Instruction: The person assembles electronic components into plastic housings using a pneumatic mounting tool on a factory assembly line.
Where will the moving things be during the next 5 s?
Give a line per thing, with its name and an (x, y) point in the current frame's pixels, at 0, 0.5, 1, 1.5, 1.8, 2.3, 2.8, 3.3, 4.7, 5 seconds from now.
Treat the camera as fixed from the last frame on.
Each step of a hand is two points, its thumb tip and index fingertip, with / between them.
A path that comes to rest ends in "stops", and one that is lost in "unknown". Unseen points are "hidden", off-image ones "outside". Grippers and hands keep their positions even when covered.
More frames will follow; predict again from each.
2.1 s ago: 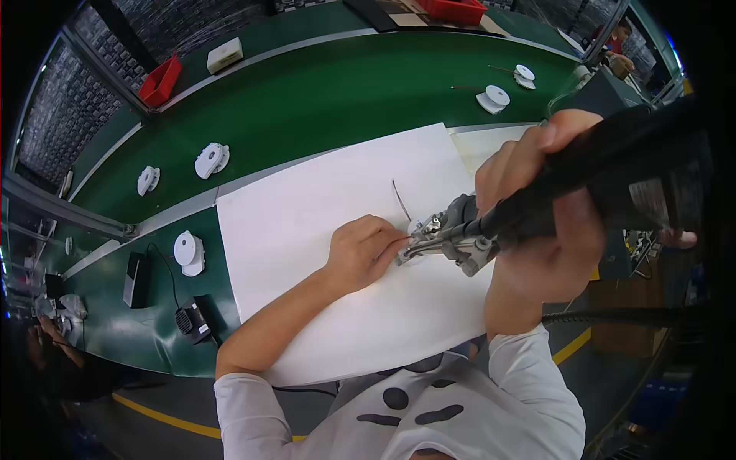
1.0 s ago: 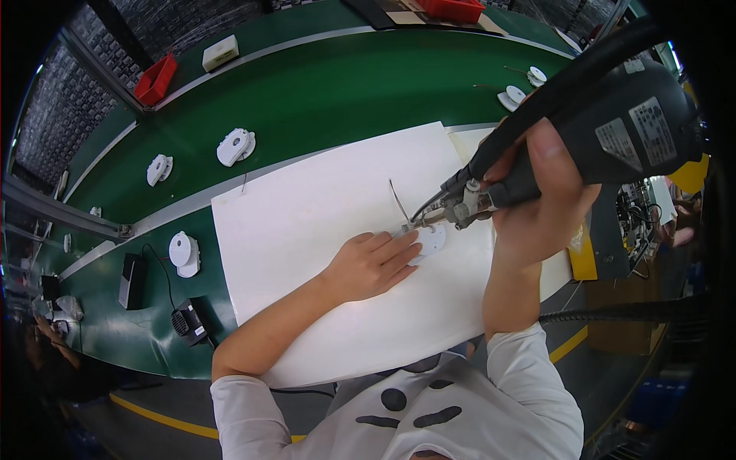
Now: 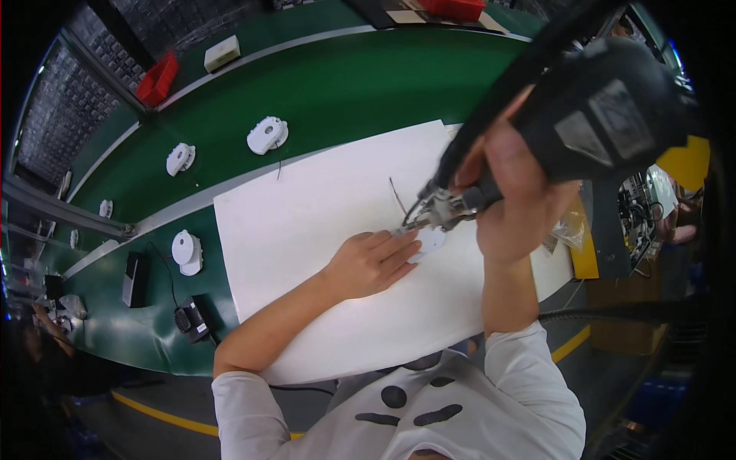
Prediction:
black pneumatic screwdriver: (558, 144) (624, 189) (659, 198) (630, 185) (593, 171) (559, 145) (632, 198) (575, 158) (636, 229) (616, 225)
white plastic housing with wire: (428, 239) (373, 88) stops
white plastic housing with wire: (268, 135) (286, 133) (369, 222) (391, 250) (371, 246) (371, 241) (396, 267) (381, 271) (431, 76) (431, 76)
white plastic housing with wire: (181, 159) (181, 159) (181, 159) (181, 159) (181, 159) (181, 159) (181, 159) (181, 159) (305, 188) (316, 277)
left hand: (410, 262)/(413, 244) (287, 145)/(280, 120) (338, 207)/(336, 205) (396, 270)/(405, 249) (396, 265)/(402, 245) (393, 262)/(399, 242) (393, 272)/(406, 256) (388, 271)/(400, 256) (293, 184)/(295, 182) (321, 266)/(324, 228)
right hand: (489, 140)/(482, 101) (636, 145)/(621, 117) (646, 154)/(632, 113) (576, 150)/(565, 85) (529, 138)/(522, 81) (464, 133)/(467, 94) (608, 141)/(596, 93) (490, 130)/(491, 68) (634, 165)/(605, 120) (595, 150)/(569, 105)

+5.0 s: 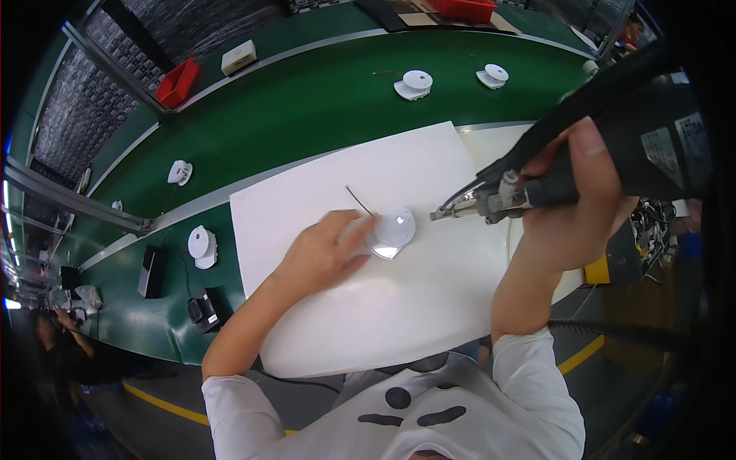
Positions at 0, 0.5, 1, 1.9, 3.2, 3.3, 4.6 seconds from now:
black pneumatic screwdriver: (598, 170) (569, 144) (544, 123) (565, 144) (583, 184) (581, 186) (426, 197)
white plastic housing with wire: (392, 231) (407, 211) (403, 204) (435, 230) (353, 91) stops
white plastic housing with wire: (202, 246) (202, 246) (202, 246) (202, 246) (181, 249) (178, 247) (302, 240)
left hand: (368, 247)/(371, 212) (416, 252)/(419, 232) (413, 248)/(415, 228) (417, 259)/(431, 243) (208, 248)/(175, 227) (209, 245)/(176, 222) (363, 267)/(362, 253)
right hand: (576, 125)/(563, 101) (518, 128)/(524, 81) (490, 116)/(489, 87) (513, 120)/(511, 84) (587, 160)/(587, 115) (588, 151)/(583, 107) (355, 181)/(367, 123)

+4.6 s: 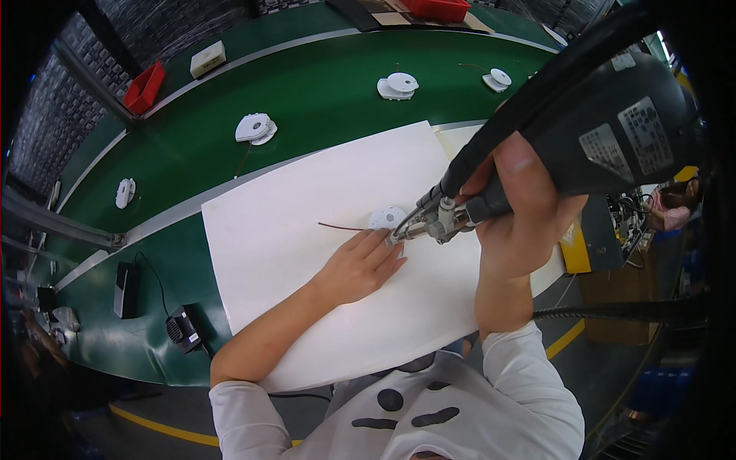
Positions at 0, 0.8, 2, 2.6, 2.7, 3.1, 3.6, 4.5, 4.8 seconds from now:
black pneumatic screwdriver: (563, 161) (563, 164) (460, 140) (518, 205) (507, 197) (494, 208) (402, 206) (259, 176) (282, 265)
white plastic housing with wire: (388, 221) (375, 244) (335, 255) (197, 135) stops
white plastic housing with wire: (255, 129) (255, 129) (255, 129) (255, 129) (265, 118) (270, 162) (253, 233) (260, 243) (257, 245)
left hand: (399, 260)/(400, 245) (385, 267)/(391, 250) (354, 272)/(363, 257) (272, 137)/(269, 108) (277, 122)/(279, 102) (282, 158)/(287, 161) (302, 258)/(304, 234) (309, 272)/(312, 252) (299, 273)/(304, 257)
right hand: (501, 148)/(508, 102) (526, 129)/(518, 87) (391, 127)/(407, 95) (467, 130)/(494, 98) (449, 134)/(482, 100) (420, 140)/(459, 107) (302, 178)/(339, 116) (209, 184)/(234, 136) (210, 211)/(246, 123)

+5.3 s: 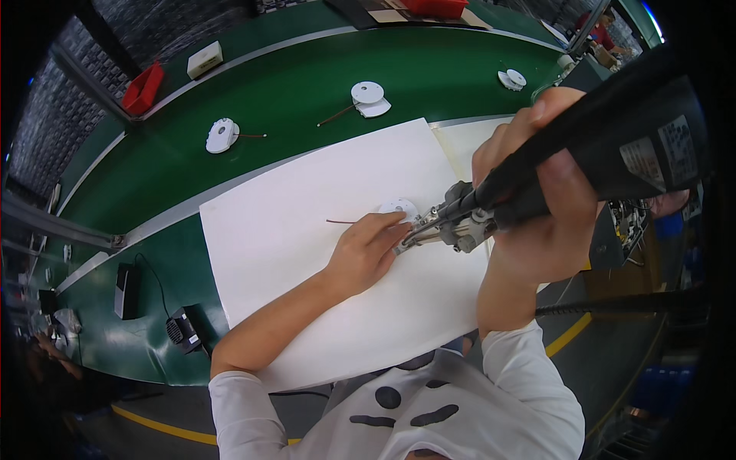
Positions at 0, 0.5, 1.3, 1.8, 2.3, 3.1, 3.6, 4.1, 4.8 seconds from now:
black pneumatic screwdriver: (581, 172) (571, 188) (541, 180) (473, 140) (404, 131) (400, 160) (349, 163) (308, 129) (461, 149)
white plastic housing with wire: (398, 214) (380, 216) (354, 225) (333, 218) (321, 217) (328, 233) (325, 234) (321, 230) (237, 90)
white plastic housing with wire: (222, 136) (222, 136) (222, 136) (222, 136) (222, 136) (222, 136) (222, 136) (222, 136) (280, 87)
left hand: (397, 244)/(407, 226) (385, 237)/(387, 229) (375, 245)/(375, 221) (358, 254)/(360, 240) (346, 253)/(349, 241) (338, 260)/(339, 242) (334, 261)/(336, 243) (327, 259)/(328, 244) (305, 98)/(301, 93)
right hand: (550, 139)/(526, 98) (545, 140)/(517, 90) (492, 136)/(474, 85) (390, 124)/(405, 83) (335, 126)/(348, 92) (335, 125)/(357, 80) (296, 131)/(312, 84) (257, 138)/(270, 115) (404, 95)/(429, 73)

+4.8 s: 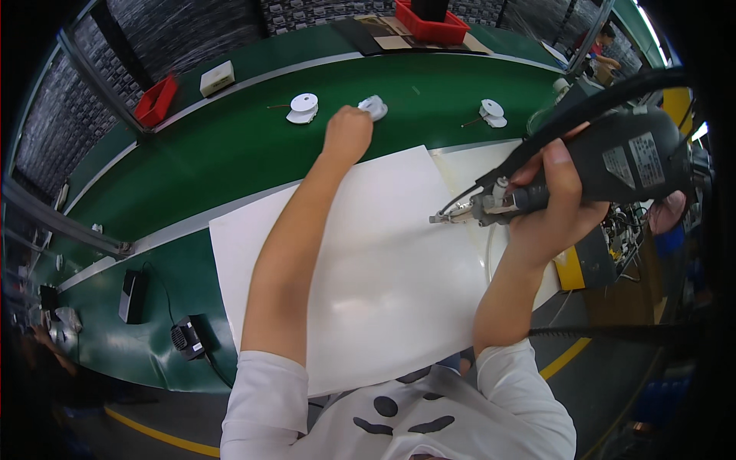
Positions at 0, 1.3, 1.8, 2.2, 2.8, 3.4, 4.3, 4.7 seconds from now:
black pneumatic screwdriver: (581, 175) (539, 159) (546, 160) (522, 148) (556, 166) (542, 144) (555, 126) (496, 202)
white plastic housing with wire: (373, 109) (398, 227) (397, 223) (396, 223) (429, 248) (431, 247) (317, 108) (317, 108)
left hand: (371, 124)/(366, 118) (402, 265)/(412, 244) (401, 264)/(411, 243) (401, 264)/(411, 243) (410, 273)/(421, 263) (411, 272)/(422, 263) (369, 216)/(352, 186) (387, 221)/(351, 184)
right hand: (553, 138)/(559, 125) (492, 151)/(499, 121) (488, 147)/(495, 116) (472, 143)/(478, 120) (518, 142)/(523, 116) (499, 138)/(497, 116) (536, 142)/(551, 113) unknown

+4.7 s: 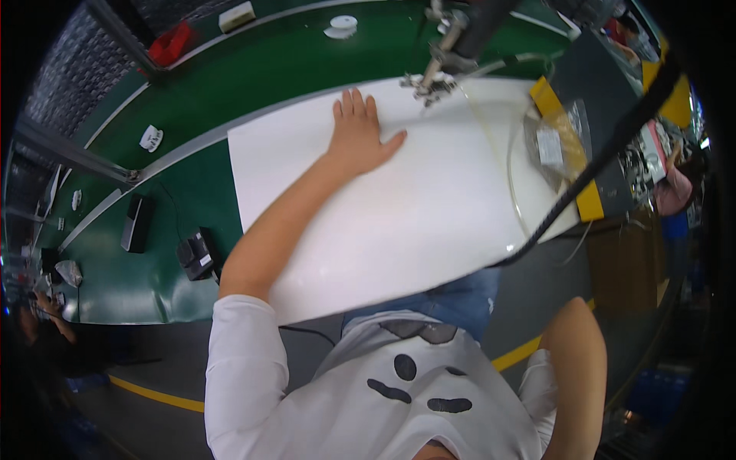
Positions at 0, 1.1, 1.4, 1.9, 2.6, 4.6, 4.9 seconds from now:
black pneumatic screwdriver: (471, 34) (471, 34) (471, 34) (471, 34) (471, 34) (471, 34) (514, 54)
white plastic housing with wire: (151, 138) (151, 138) (151, 138) (151, 138) (151, 138) (332, 135) (375, 179)
left hand: (402, 135)/(367, 97) (461, 271)/(453, 253) (496, 274)/(491, 259) (485, 321)/(483, 297) (359, 239)/(354, 225) (311, 115)/(308, 126) (348, 184)/(343, 175)

